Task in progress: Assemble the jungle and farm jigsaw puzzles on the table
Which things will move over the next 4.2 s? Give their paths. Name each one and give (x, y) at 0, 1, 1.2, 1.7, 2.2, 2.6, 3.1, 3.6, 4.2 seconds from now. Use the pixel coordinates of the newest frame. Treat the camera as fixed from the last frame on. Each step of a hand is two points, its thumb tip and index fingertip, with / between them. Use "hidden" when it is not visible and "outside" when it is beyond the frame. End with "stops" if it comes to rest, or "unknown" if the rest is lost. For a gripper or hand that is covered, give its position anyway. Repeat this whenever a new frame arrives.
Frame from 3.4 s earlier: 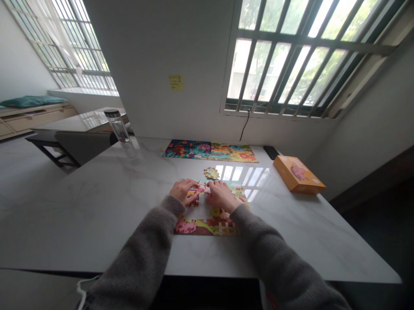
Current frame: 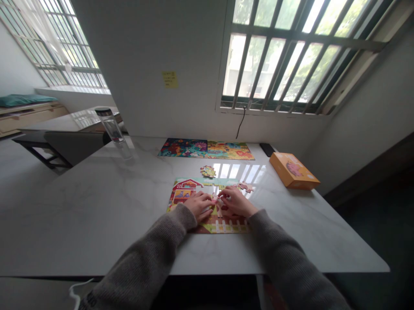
light green puzzle piece: (208, 171) (208, 171) (208, 174) (205, 184) (206, 184) (207, 187) (210, 186) (216, 192) (215, 193)
left hand: (211, 210)/(215, 205) (196, 191)/(198, 189) (196, 190)/(198, 188) (203, 189)/(201, 182) (202, 194)/(203, 179) (202, 195)/(203, 182) (201, 195)/(203, 180) (200, 198)/(206, 193) (207, 203)/(211, 197)
right hand: (223, 197)/(219, 198) (212, 176)/(211, 168) (211, 180)/(210, 170) (208, 194)/(205, 181) (213, 194)/(208, 184) (213, 194)/(210, 185) (216, 193)/(212, 184) (220, 194)/(216, 192) (220, 194)/(215, 193)

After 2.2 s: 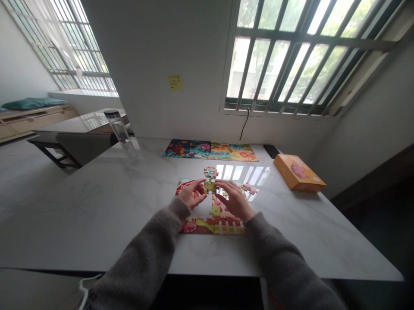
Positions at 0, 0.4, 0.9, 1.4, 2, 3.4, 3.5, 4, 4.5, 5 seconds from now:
pink and brown cow puzzle piece: (249, 189) (249, 189) (249, 189) (249, 189) (249, 189) (249, 189) (249, 189) (250, 187) (250, 187) (234, 199)
light green puzzle piece: (210, 185) (211, 187) (214, 187) (220, 193) stops
left hand: (206, 195)/(207, 180) (206, 196)/(207, 183) (205, 196)/(207, 181) (204, 198)/(209, 194) (211, 204)/(214, 198) (186, 191)/(189, 191) (187, 192)/(189, 191) (188, 193)/(190, 191) (189, 192)/(193, 187) (200, 200)/(204, 198)
right hand: (216, 195)/(212, 185) (217, 195)/(214, 186) (220, 194)/(216, 185) (223, 195)/(219, 193) (223, 195)/(218, 194) (229, 187)/(223, 186) (226, 186)/(221, 185) (252, 190)/(254, 185) (250, 191)/(254, 189) (232, 205)/(233, 201)

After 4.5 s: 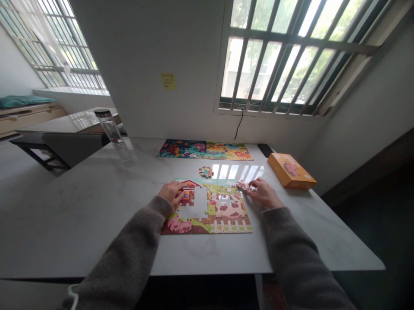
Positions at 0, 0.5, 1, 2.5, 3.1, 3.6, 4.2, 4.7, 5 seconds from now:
pink and brown cow puzzle piece: (244, 186) (229, 198) (231, 199) (225, 200) (224, 201) (224, 200) (221, 191) (219, 191) (219, 194)
left hand: (184, 192)/(188, 188) (195, 200)/(199, 197) (195, 200)/(200, 199) (218, 207)/(221, 201) (218, 207)/(221, 200) (213, 203)/(220, 201) (216, 197)/(217, 194) (216, 194)/(216, 190) (214, 193)/(216, 191)
right hand: (245, 190)/(248, 188) (227, 204)/(228, 201) (232, 203)/(232, 201) (232, 204)/(230, 200) (230, 204)/(227, 198) (231, 203)/(229, 198) (225, 195)/(223, 185) (223, 193)/(229, 195) (224, 201)/(220, 194)

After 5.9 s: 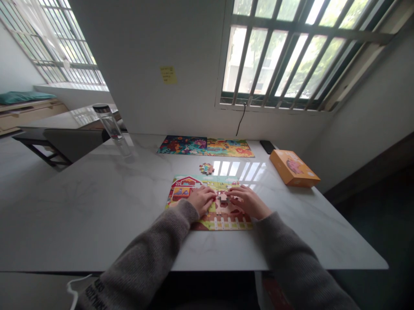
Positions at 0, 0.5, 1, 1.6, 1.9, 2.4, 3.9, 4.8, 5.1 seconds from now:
teal and brown puzzle piece: (206, 169) (206, 169) (206, 169) (206, 169) (206, 169) (206, 168) (198, 194) (198, 207) (197, 207)
left hand: (214, 199)/(218, 198) (216, 204)/(218, 198) (217, 204)/(220, 199) (213, 200)/(215, 199) (189, 186)/(194, 184) (187, 187)/(191, 187) (196, 187)/(194, 195) (193, 184)/(194, 186) (195, 186)/(195, 188)
right hand: (231, 199)/(226, 196) (229, 201)/(225, 198) (229, 200)/(225, 199) (237, 193)/(231, 195) (233, 186)/(227, 184) (211, 171)/(209, 171) (208, 201)/(201, 194) (204, 213)/(199, 204) (205, 214)/(202, 208)

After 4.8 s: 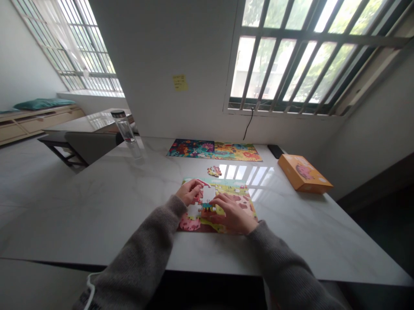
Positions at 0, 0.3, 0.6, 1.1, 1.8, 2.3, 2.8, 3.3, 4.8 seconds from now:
multicolored farmer puzzle piece: (214, 171) (214, 171) (214, 171) (214, 171) (214, 171) (214, 171) (214, 171) (215, 172) (205, 200)
left hand: (203, 186)/(203, 188) (204, 189)/(204, 191) (205, 190)/(204, 191) (208, 202)/(208, 203) (213, 216)/(213, 212) (211, 210)/(212, 208) (192, 193)/(193, 193) (194, 195)/(194, 193) (204, 191)/(204, 189)
right hand: (213, 215)/(209, 207) (214, 217)/(211, 210) (214, 216)/(211, 212) (220, 209)/(216, 209) (223, 214)/(217, 218) (223, 216)/(218, 218) (223, 193)/(218, 192) (221, 174)/(216, 170) (220, 208)/(205, 202)

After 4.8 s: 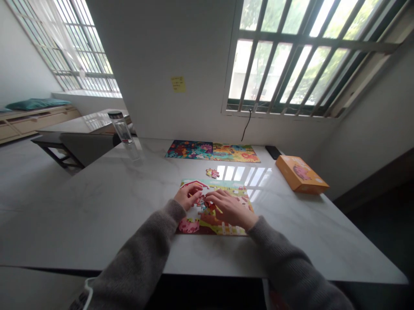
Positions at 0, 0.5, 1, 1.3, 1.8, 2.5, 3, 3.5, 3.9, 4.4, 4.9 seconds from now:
red and yellow-green puzzle piece: (213, 173) (213, 173) (213, 173) (213, 173) (213, 173) (213, 173) (213, 173) (213, 173) (213, 173) (214, 172) (210, 184)
left hand: (203, 193)/(203, 191) (206, 197)/(202, 195) (206, 194)/(200, 194) (191, 189)/(194, 188) (195, 198)/(198, 200) (202, 206)/(206, 204) (203, 209)/(209, 205) (202, 205)/(207, 202) (195, 201)/(198, 199) (196, 200)/(199, 198) (205, 196)/(201, 184)
right hand: (219, 209)/(204, 204) (222, 205)/(208, 202) (217, 203)/(212, 197) (218, 204)/(211, 200) (214, 206)/(208, 201) (215, 205)/(207, 201) (218, 206)/(211, 206) (217, 208)/(213, 208) (217, 181)/(213, 178) (214, 174)/(213, 168) (210, 187)/(210, 176)

